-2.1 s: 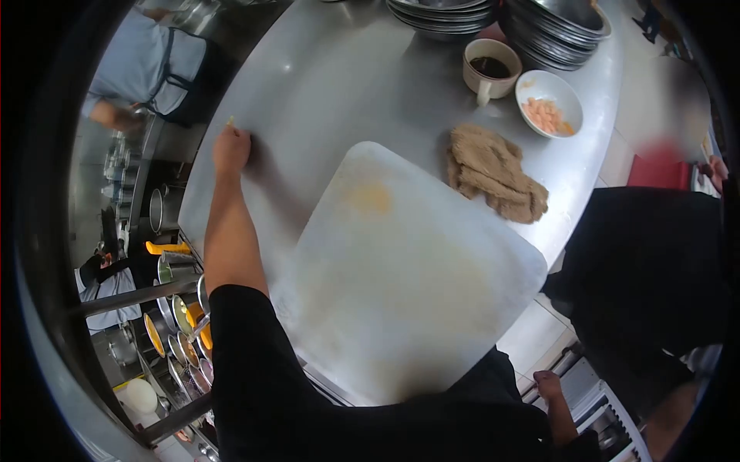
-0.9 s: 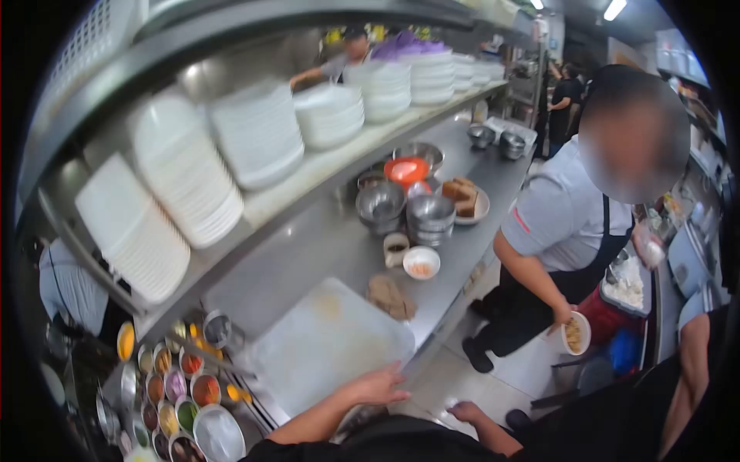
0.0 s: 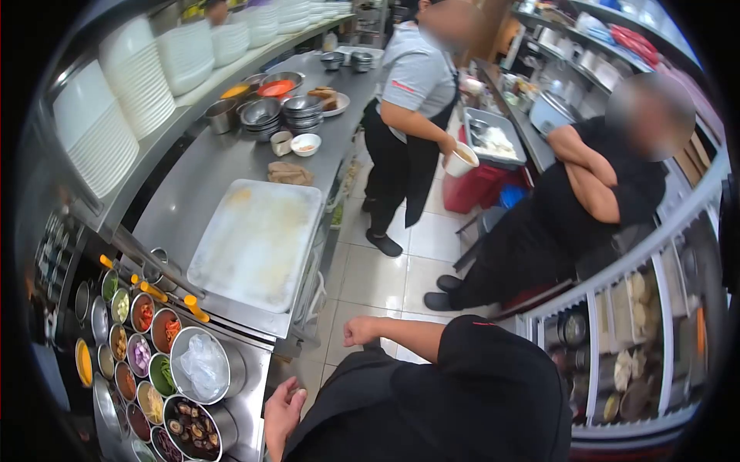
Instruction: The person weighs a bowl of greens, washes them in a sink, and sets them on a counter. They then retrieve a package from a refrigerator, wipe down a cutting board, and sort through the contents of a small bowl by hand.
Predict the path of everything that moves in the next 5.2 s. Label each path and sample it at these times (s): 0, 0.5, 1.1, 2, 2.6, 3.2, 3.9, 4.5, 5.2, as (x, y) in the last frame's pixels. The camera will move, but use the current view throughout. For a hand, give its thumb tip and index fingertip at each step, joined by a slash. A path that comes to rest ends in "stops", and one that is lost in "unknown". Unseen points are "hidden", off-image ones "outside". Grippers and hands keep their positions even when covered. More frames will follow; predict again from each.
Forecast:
glass refrigerator door: hidden hidden hidden (645, 437) (623, 315) (645, 349) stops
left hand: (305, 392)/(294, 379) (363, 378)/(361, 364) (431, 411)/(431, 397) outside/(506, 435) (354, 394)/(340, 390) outside outside outside unknown
right hand: (347, 345)/(354, 339) (415, 354)/(419, 362) outside (432, 448)/(444, 441) (511, 354)/(523, 345) (542, 345)/(538, 336) outside unknown

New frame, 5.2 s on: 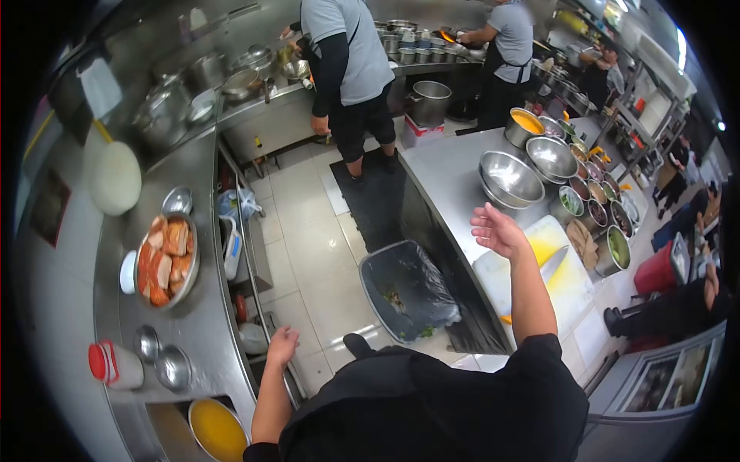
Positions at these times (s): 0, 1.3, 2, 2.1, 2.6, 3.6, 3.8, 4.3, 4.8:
left hand: (298, 334)/(295, 333) (336, 144)/(333, 148) (410, 137)/(401, 140) (429, 118)/(426, 123) (453, 65)/(464, 73) (421, 399)/(428, 401) (455, 448)/(464, 445) (485, 427)/(486, 414) (589, 412)/(588, 407)
right hand: (485, 202)/(474, 212) (340, 110)/(345, 116) (401, 96)/(404, 107) (407, 99)/(411, 109) (386, 130)/(396, 143) (377, 423)/(381, 436) outside/(338, 456) outside unknown

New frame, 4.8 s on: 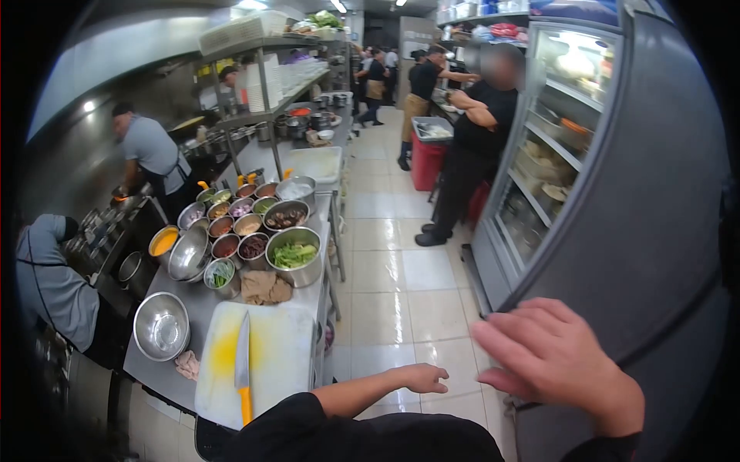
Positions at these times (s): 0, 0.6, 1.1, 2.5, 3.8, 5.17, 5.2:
left hand: (442, 391)/(443, 379) (385, 306)/(374, 308) (370, 242)/(363, 251) (369, 152)/(366, 158) (368, 142)/(369, 146) (356, 146)/(357, 149) (358, 146)/(359, 149)
right hand: (485, 373)/(486, 333) (427, 149)/(417, 106) (479, 231)/(476, 238) (408, 178)/(415, 183) (350, 138)/(349, 140) (359, 148)/(360, 152) (358, 148)/(360, 151)

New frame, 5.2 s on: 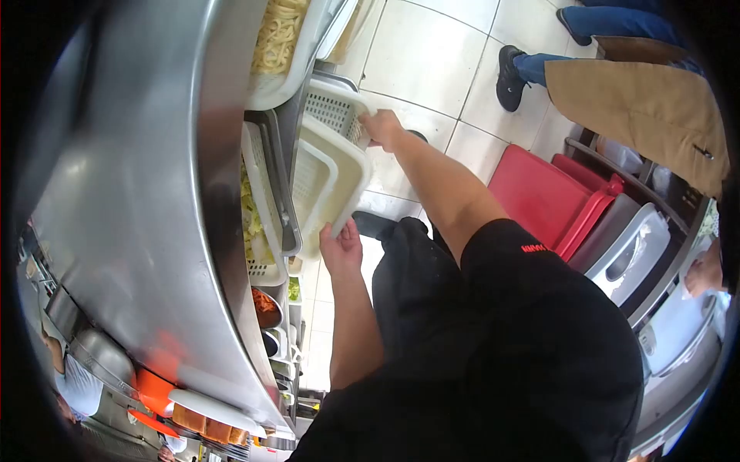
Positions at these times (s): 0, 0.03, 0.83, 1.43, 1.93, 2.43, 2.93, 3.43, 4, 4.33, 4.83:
large white perforated basket: (327, 119) (328, 118) (386, 152) (515, 152) (559, 158) hidden hidden hidden hidden hidden hidden
nested cream plastic baskets: (321, 185) (327, 186) (358, 304) (353, 198) (317, 211) hidden hidden hidden hidden hidden hidden
left hand: (328, 225)/(333, 218) (333, 231)/(337, 223) (377, 365)/(382, 351) (366, 265)/(368, 255) (444, 273)/(407, 232) outside outside unknown
right hand: (359, 115)/(365, 125) (359, 113)/(364, 122) (486, 122)/(488, 125) (591, 173)/(588, 174) (637, 220)/(629, 204) (631, 394)/(647, 360) unknown

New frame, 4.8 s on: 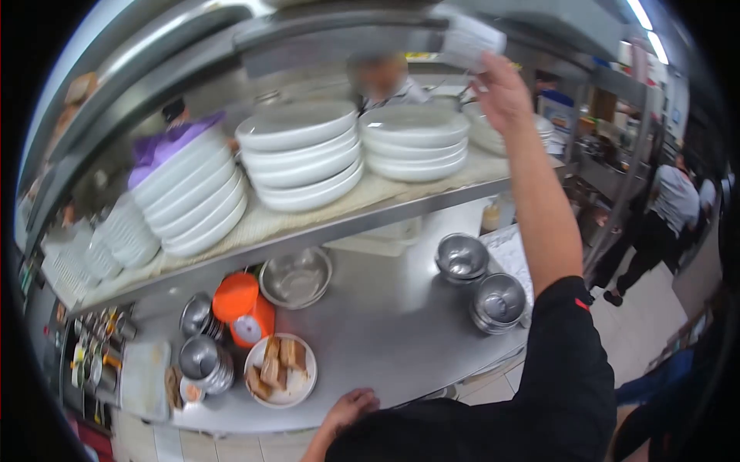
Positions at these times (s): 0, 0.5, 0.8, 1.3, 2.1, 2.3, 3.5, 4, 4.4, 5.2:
small white bowl of shrimp: (192, 390) (192, 390) (192, 390) (192, 390) (192, 390) (192, 390) (190, 388) (158, 393) (109, 388) (135, 407)
paper order ticket: (474, 42) (574, 120) (555, 98) hidden hidden hidden hidden hidden hidden hidden
left hand: (370, 395)/(371, 392) (375, 390)/(375, 391) (373, 397)/(371, 397) outside outside outside (166, 442)/(169, 436) (132, 407)/(140, 401) (106, 383)/(116, 385) (125, 390)/(137, 398)
right hand: (484, 57)/(481, 55) (580, 112)/(581, 104) (562, 89)/(561, 83) (544, 117)/(543, 116) (322, 418)/(295, 395) (302, 454)/(289, 443) (190, 396)/(202, 400) (159, 397)/(162, 395) (105, 390)/(104, 379) (122, 404)/(125, 401)

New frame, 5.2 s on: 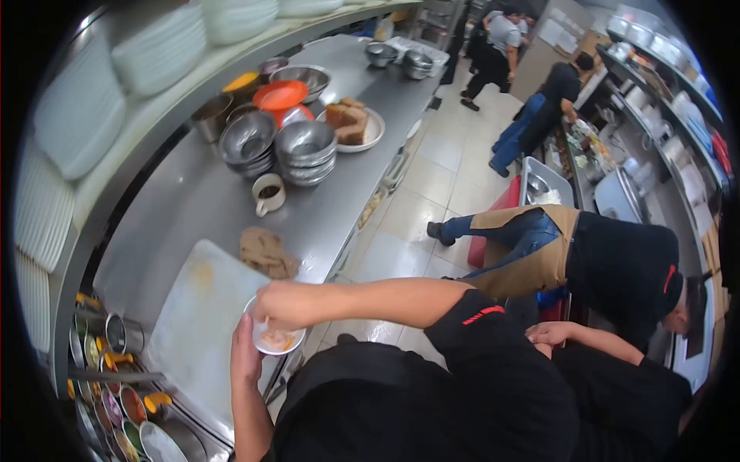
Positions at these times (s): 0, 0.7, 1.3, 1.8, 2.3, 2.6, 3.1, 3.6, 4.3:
small white bowl of shrimp: (274, 326) (173, 424) (150, 420) (156, 413) (170, 395) (173, 398) (188, 408) (218, 414) (258, 428)
left hand: (243, 314)/(262, 308) (188, 423)/(201, 398) (162, 422)/(185, 394) (169, 412)/(184, 385) (166, 383)/(185, 363) (170, 385)/(185, 365) (181, 393)/(194, 373) (192, 389)/(209, 375) (235, 398)/(254, 387)
right hand: (272, 327)/(266, 319) outside/(140, 458) outside/(119, 420) (160, 452)/(135, 422) (200, 403)/(185, 384) (204, 400)/(182, 384) (218, 413)/(211, 402) (221, 414)/(218, 408) (273, 457)/(273, 455)

